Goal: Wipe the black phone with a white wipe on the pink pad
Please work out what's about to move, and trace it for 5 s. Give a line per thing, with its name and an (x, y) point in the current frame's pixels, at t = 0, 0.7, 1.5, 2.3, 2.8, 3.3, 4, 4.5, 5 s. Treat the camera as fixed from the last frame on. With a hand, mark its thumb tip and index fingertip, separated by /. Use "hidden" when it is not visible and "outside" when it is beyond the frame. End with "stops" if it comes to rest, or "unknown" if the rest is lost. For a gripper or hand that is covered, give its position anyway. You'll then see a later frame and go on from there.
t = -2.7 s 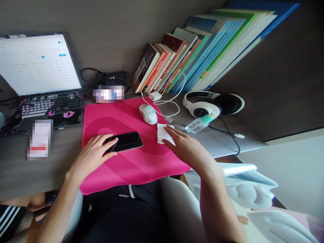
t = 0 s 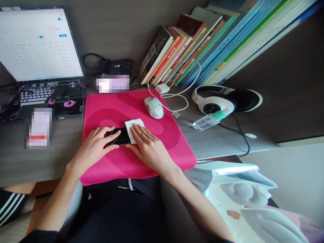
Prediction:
white wipe: (135, 130) (138, 140) (133, 133) (133, 140) (130, 133) (126, 135) (121, 142) (119, 138) (129, 135)
left hand: (117, 146)/(122, 132) (117, 145)/(121, 132) (117, 146)/(122, 132) (117, 146)/(114, 127) stops
right hand: (128, 144)/(129, 128) (127, 153)/(132, 137) (125, 147)/(128, 131) (122, 154)/(127, 138) (121, 150)/(125, 132) (121, 151)/(121, 135) (115, 162)/(115, 145) (115, 157)/(113, 141) (122, 148)/(125, 134)

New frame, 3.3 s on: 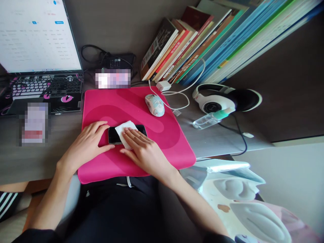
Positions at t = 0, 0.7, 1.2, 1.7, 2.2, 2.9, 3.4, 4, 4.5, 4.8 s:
white wipe: (127, 133) (121, 140) (119, 136) (129, 133) (142, 133) (116, 131) (112, 134) (125, 139) (139, 133) (132, 128)
left hand: (113, 144)/(112, 126) (112, 143)/(113, 127) (112, 143)/(113, 127) (113, 145)/(112, 127) (114, 145)/(112, 127) (109, 143)/(109, 120) (108, 142)/(111, 118) (113, 144)/(113, 127) stops
right hand: (121, 149)/(121, 133) (114, 161)/(115, 143) (114, 155)/(112, 138) (121, 146)/(124, 132) (129, 140)/(137, 128) (104, 150)/(111, 130) (107, 159)/(106, 138) (125, 161)/(120, 143) (138, 150)/(135, 132) (126, 149)/(126, 127)

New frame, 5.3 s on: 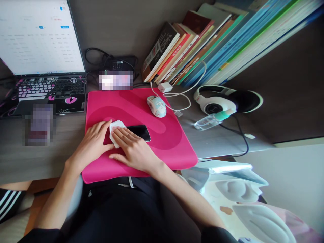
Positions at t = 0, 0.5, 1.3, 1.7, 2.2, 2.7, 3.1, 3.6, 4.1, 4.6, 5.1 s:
white wipe: (118, 132) (118, 140) (143, 131) (144, 134) (140, 130) (140, 138) (135, 128) (131, 135) (127, 142) (117, 130) (117, 137)
left hand: (115, 142)/(114, 121) (111, 142)/(115, 124) (117, 146)/(116, 127) (118, 145)/(116, 127) (118, 145)/(117, 128) (118, 144)/(116, 127) (118, 145)/(116, 128) (117, 145)/(117, 128) (117, 145)/(116, 126) stops
right hand: (109, 157)/(110, 134) (114, 165)/(113, 143) (138, 144)/(139, 129) (137, 149)/(139, 133) (135, 144)/(134, 128) (132, 155)/(134, 137) (127, 145)/(131, 126) (121, 152)/(125, 134) (117, 167)/(121, 143) (107, 147)/(110, 130) (114, 155)/(111, 142)

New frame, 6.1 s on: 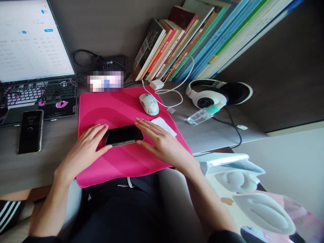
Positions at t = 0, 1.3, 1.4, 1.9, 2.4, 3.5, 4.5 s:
left hand: (110, 146)/(109, 126) (107, 145)/(116, 135) (107, 145)/(115, 134) (107, 145)/(114, 135) (108, 144)/(112, 134) (111, 149)/(110, 129) (110, 147)/(107, 130)
right hand: (139, 142)/(133, 124) (130, 142)/(125, 126) (129, 142)/(125, 126) (129, 143)/(126, 127) (129, 143)/(126, 127) (133, 141)/(132, 122) (133, 141)/(132, 121)

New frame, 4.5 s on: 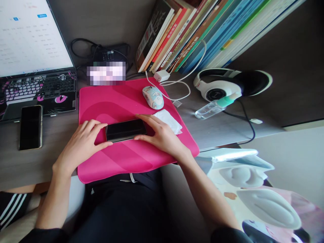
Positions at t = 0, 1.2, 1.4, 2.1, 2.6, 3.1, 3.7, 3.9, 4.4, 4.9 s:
right hand: (135, 136)/(134, 115) (135, 139)/(133, 118) (135, 139)/(132, 120) stops

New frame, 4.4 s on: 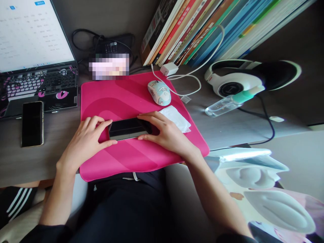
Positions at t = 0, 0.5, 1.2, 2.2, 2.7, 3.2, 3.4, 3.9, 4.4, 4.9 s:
white wipe: (176, 119) (176, 119) (176, 119) (154, 129) (149, 121) (145, 123) (144, 120) (140, 125) (141, 133) (137, 124)
right hand: (138, 137)/(135, 118) (138, 137)/(135, 118) (138, 137)/(135, 117) (162, 140)/(147, 129) (137, 135)/(139, 119) (134, 139)/(134, 122) (131, 139)/(135, 119) (128, 145)/(130, 126) (124, 159)/(131, 133) (122, 146)/(126, 124)

